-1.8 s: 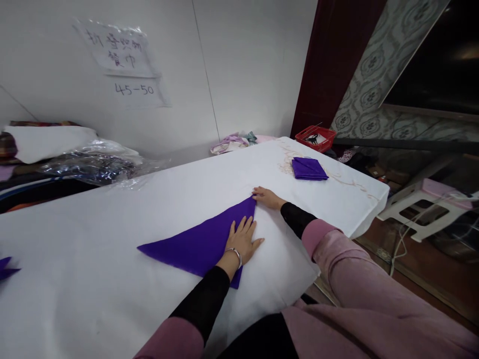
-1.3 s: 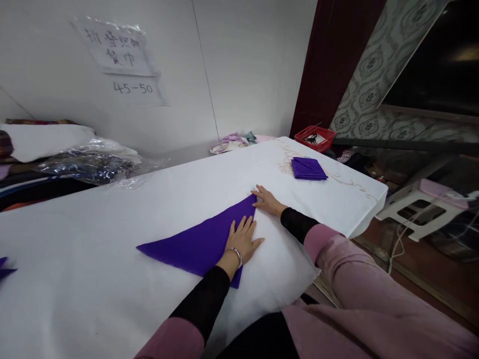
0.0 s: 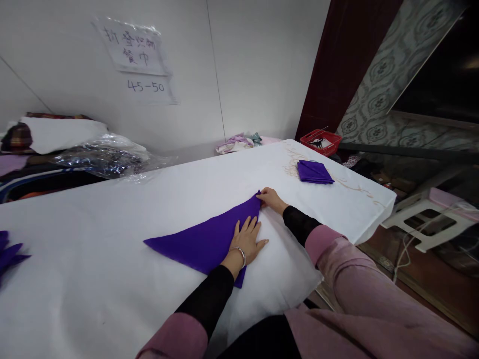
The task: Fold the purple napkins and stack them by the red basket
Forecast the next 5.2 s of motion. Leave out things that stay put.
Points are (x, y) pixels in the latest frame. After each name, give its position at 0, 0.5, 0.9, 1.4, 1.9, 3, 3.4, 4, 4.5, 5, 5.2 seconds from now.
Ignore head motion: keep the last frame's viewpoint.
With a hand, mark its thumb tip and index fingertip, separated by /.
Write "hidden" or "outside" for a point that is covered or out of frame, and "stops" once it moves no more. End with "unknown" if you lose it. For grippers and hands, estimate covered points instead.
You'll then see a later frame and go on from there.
purple triangular napkin: (215, 239) (218, 239) (218, 238) (210, 246) (207, 255) (210, 259) stops
left hand: (267, 239)/(262, 223) (264, 238)/(258, 218) (260, 249)/(254, 234) (261, 273)/(253, 268) (253, 286)/(247, 282) (158, 249)/(164, 246) (155, 248)/(163, 250) (156, 248)/(161, 253) (156, 249)/(161, 253) (161, 250)/(163, 248) (161, 251)/(162, 249)
right hand: (256, 196)/(260, 195) (256, 194)/(258, 189) (249, 192)/(249, 184) (204, 209)/(201, 196) (165, 240)/(168, 236) (165, 249)/(163, 251) (163, 249)/(160, 244) (162, 249)/(159, 249) (156, 246)/(155, 247) stops

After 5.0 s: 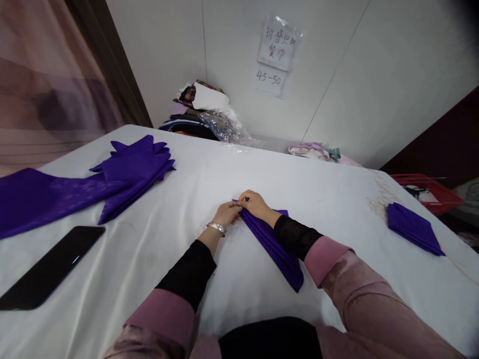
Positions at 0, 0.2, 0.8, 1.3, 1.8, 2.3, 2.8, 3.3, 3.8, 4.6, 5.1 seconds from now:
purple triangular napkin: (273, 240) (273, 240) (271, 223) (271, 226) (270, 227) (279, 235) (280, 234) (274, 233) (275, 234) (278, 236) (279, 239)
left hand: (243, 209)/(243, 208) (242, 209)/(243, 208) (239, 203)/(241, 205) (237, 202)/(238, 200) (237, 203)/(235, 200) (235, 238)/(234, 241) (236, 241)/(232, 245) (232, 238)/(228, 242) (230, 238)/(227, 241) (231, 242)/(236, 240) (232, 249)/(233, 247)
right hand: (238, 203)/(240, 205) (237, 203)/(239, 204) (263, 266)/(257, 243) (274, 296)/(268, 264) (286, 287)/(277, 266) (331, 261)/(319, 246) (331, 260)/(329, 251) (329, 256)/(325, 257) (329, 255)/(327, 256) (335, 262)/(325, 261) (336, 266)/(325, 260)

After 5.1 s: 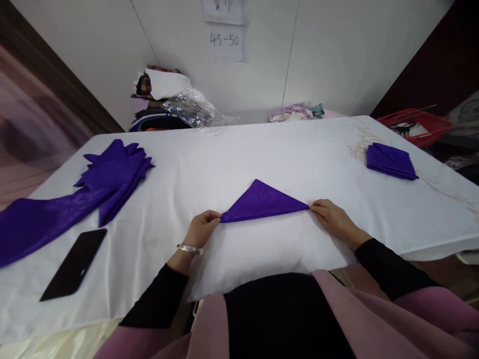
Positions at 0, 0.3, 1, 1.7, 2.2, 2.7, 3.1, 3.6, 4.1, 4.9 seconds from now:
purple triangular napkin: (261, 202) (261, 201) (261, 200) (260, 196) (259, 198) (259, 200) (269, 208) (264, 203) (264, 204) (275, 203)
left hand: (219, 219)/(221, 218) (219, 219)/(222, 218) (220, 218)/(227, 218) (245, 221)/(250, 209) (248, 221)/(253, 210) (238, 215)/(249, 210) (241, 211)/(251, 207) (228, 204)/(228, 202) (235, 190)/(223, 189) (263, 190)/(258, 190)
right hand: (315, 212)/(306, 209) (312, 211)/(307, 210) (303, 204)/(298, 199) (258, 234)/(254, 211) (295, 224)/(291, 203) (284, 203)/(285, 197) (292, 220)/(294, 218) (268, 243)/(259, 218) stops

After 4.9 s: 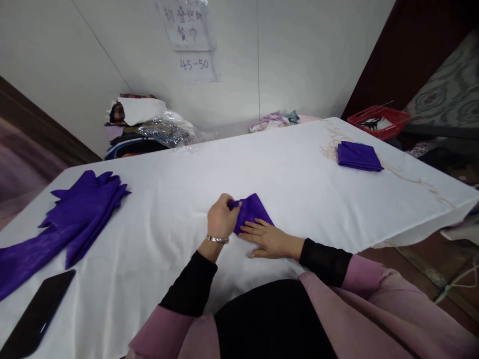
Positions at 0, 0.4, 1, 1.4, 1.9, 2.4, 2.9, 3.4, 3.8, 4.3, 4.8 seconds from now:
purple triangular napkin: (253, 214) (258, 219) (259, 219) (260, 218) (261, 219) (262, 229) (264, 234) (268, 242) (268, 242) (270, 237) (270, 238)
left hand: (238, 203)/(235, 203) (257, 228)/(261, 226) (270, 233)/(271, 235) (272, 233)/(274, 237) (283, 245)/(279, 230) (249, 201)/(263, 199) (232, 213)/(240, 213) (241, 238)/(241, 235) (240, 237)/(239, 234) (243, 226)/(240, 231) (248, 222)/(241, 228)
right hand: (250, 260)/(238, 235) (275, 241)/(266, 232) (272, 226)/(270, 231) (274, 224)/(271, 225) (277, 239)/(271, 221) (279, 243)/(269, 220) (290, 229)/(272, 214) (295, 245)/(281, 230) (296, 239)/(288, 226) (296, 225)/(289, 217) (297, 228)/(291, 219)

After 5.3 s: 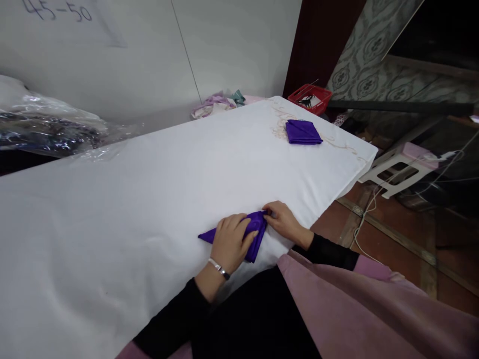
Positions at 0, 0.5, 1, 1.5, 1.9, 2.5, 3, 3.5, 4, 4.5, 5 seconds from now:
purple triangular napkin: (241, 235) (240, 236) (240, 236) (241, 237) (239, 237) (244, 238) (244, 238) (227, 196) (230, 213) (227, 218) (228, 217)
left hand: (253, 232)/(251, 220) (259, 234)/(260, 215) (260, 236)/(265, 219) (261, 236)/(265, 220) (262, 237)/(265, 222) (223, 234)/(222, 229) (223, 235)/(219, 236) (202, 217)/(207, 218) (238, 228)/(237, 214) (256, 232)/(253, 212) (227, 214)/(218, 203)
right hand: (265, 215)/(261, 213) (269, 210)/(262, 204) (266, 208)/(262, 203) (267, 212)/(262, 206) (257, 246)/(251, 217) (259, 240)/(253, 215) (259, 222)/(254, 213) (258, 199)/(254, 203) (260, 215)/(252, 217) (262, 217)/(251, 209) (231, 210)/(226, 195)

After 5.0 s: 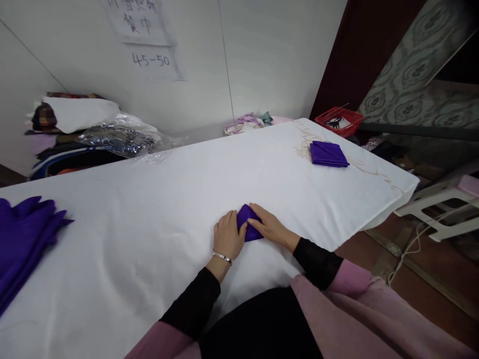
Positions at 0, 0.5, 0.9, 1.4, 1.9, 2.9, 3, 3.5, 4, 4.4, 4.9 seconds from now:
purple triangular napkin: (245, 226) (246, 227) (243, 229) (243, 231) (243, 233) (242, 234) (242, 234) (242, 235) (242, 236) (242, 237) (244, 232)
left hand: (244, 223)/(238, 211) (244, 219)/(243, 209) (241, 207)/(246, 206) (240, 208)/(243, 209) (239, 210)/(245, 210) (240, 208)/(245, 211) (240, 208)/(244, 210) (240, 210)/(245, 210) (242, 212)/(248, 205) (240, 208)/(246, 205) (256, 252)/(250, 228)

